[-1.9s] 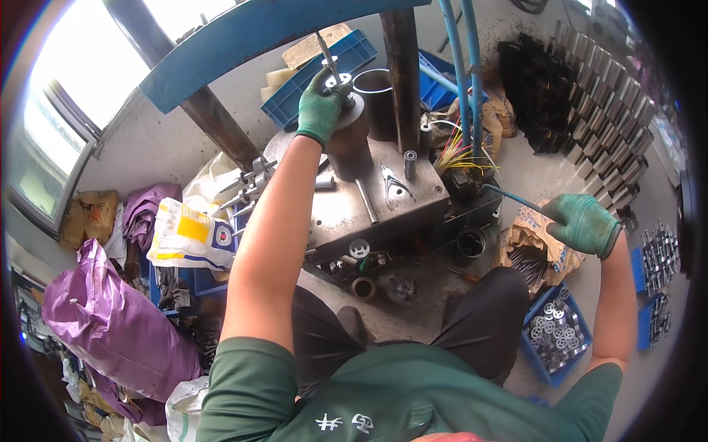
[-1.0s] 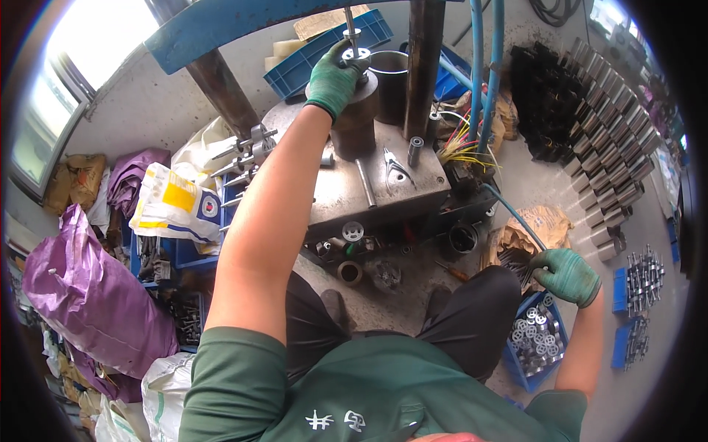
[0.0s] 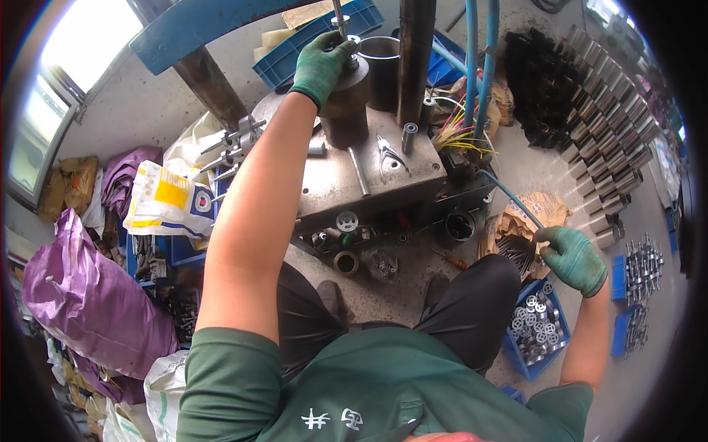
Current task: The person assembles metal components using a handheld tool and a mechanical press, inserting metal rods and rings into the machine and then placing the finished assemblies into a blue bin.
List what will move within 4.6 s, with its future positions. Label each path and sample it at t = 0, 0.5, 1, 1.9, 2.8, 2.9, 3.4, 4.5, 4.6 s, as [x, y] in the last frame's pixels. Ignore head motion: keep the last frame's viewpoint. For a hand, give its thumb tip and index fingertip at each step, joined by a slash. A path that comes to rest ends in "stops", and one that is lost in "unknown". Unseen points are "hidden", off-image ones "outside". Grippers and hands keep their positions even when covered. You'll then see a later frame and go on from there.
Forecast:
metal shaft and rotor assembly: [344, 38] [346, 39] [348, 40] [346, 40] [346, 39] [346, 37] [350, 40] [498, 248] [551, 285]
blue press lever with ball knob: [517, 202] [541, 156] [519, 211] [518, 206] [539, 166] [542, 153] [536, 150] [543, 203] [543, 203]
left hand: [358, 43]/[351, 35] [359, 42]/[352, 36] [360, 42]/[351, 36] [359, 44]/[353, 39] [357, 42]/[351, 38] [359, 40]/[352, 36] [365, 61]/[349, 41] [386, 253]/[395, 234] [376, 261]/[391, 247]
right hand: [550, 246]/[544, 232] [582, 96]/[587, 83] [538, 273]/[535, 263] [545, 261]/[538, 250] [578, 110]/[579, 98] [575, 85]/[578, 74] [562, 83]/[564, 74] [499, 253]/[483, 230] [554, 285]/[545, 265]

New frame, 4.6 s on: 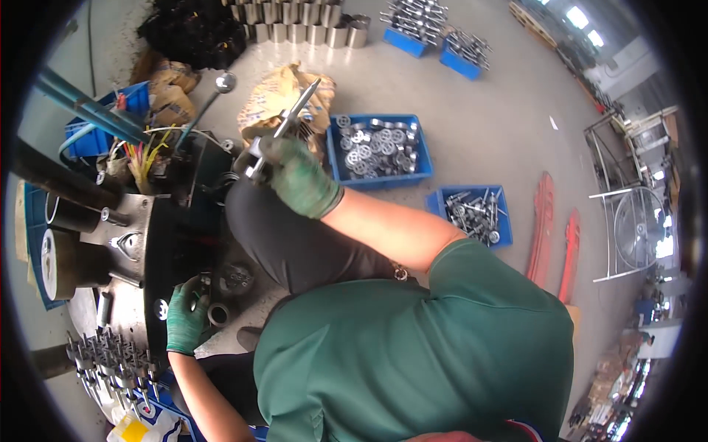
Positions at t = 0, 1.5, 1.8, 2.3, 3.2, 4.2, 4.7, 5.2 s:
metal shaft and rotor assembly: hidden [141, 374] [152, 387] [143, 363] [188, 256] [177, 264] [166, 288] [39, 283]
small metal ring: hidden hidden [46, 249] [46, 249] [46, 249] [47, 234] [48, 243] [48, 243]
left hand: [204, 301]/[197, 280] [154, 372]/[150, 362] [148, 404]/[148, 394] [144, 349]/[137, 355] [197, 250]/[198, 256] [181, 254]/[187, 255] [182, 290]/[171, 270] [46, 271]/[39, 271]
right hand: [266, 141]/[249, 140] [182, 205]/[164, 200] [192, 267]/[183, 264] [193, 251]/[185, 246] [121, 202]/[112, 197] [51, 228]/[46, 219] [146, 242]/[143, 235] [137, 259]/[139, 248]

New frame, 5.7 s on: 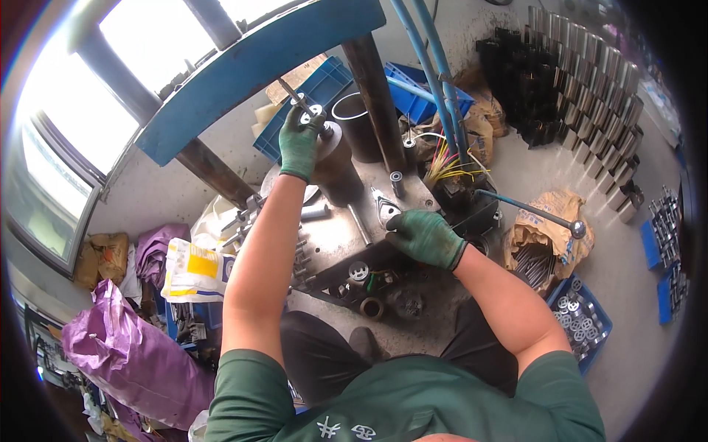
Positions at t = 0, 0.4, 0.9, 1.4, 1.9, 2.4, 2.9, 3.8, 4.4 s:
blue press lever with ball knob: [530, 208] [530, 208] [510, 202] [506, 225] [508, 218] [510, 216] [515, 203] [512, 223] [511, 216]
left hand: [324, 116]/[310, 103] [325, 113]/[309, 98] [328, 111]/[314, 96] [329, 110]/[315, 96] [329, 110]/[316, 97] [330, 112]/[316, 96] [324, 109]/[317, 99] [330, 109]/[326, 106] [330, 109]/[325, 105]
right hand: [390, 237]/[394, 231] [409, 251]/[406, 239] [543, 237]/[537, 216] [533, 282]/[533, 274] [542, 267]/[536, 256] [545, 263]/[538, 251] [551, 188]/[549, 171] [542, 279]/[538, 269] [546, 271]/[542, 264]

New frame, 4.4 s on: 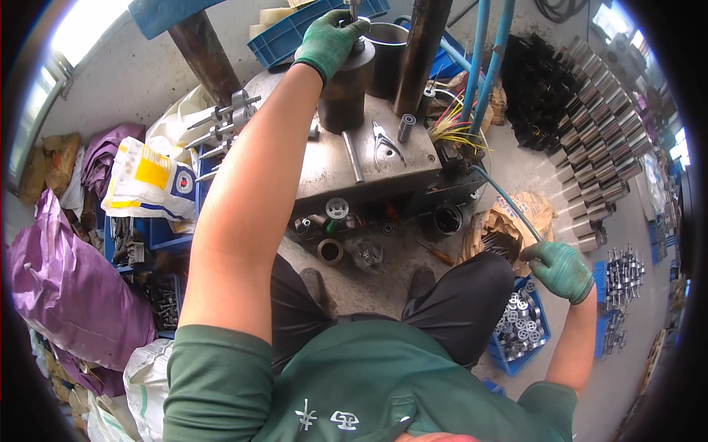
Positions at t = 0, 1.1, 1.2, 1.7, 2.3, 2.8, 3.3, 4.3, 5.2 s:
metal shaft and rotor assembly: [354, 19] [352, 22] [350, 21] [392, 164] [401, 262] [538, 288] [467, 385] hidden hidden
metal shaft and rotor assembly: hidden hidden hidden [261, 209] [261, 209] [261, 209] [261, 209] [261, 209] [303, 216]
blue press lever with ball knob: [511, 203] [532, 144] [531, 145] [526, 189] [535, 202] stops
left hand: [369, 25]/[361, 20] [365, 34]/[355, 17] [361, 40]/[356, 18] [405, 199]/[400, 159] [379, 224]/[403, 206] [380, 229]/[404, 213] [369, 244]/[392, 234] [327, 223]/[328, 203] [313, 211]/[309, 205]
right hand: [533, 267]/[529, 259] [567, 78]/[571, 70] [567, 81]/[571, 74] [569, 194]/[573, 178] [415, 230]/[402, 238] [570, 280]/[557, 263] [484, 384]/[480, 383] [539, 283]/[542, 273] [430, 230]/[425, 219]

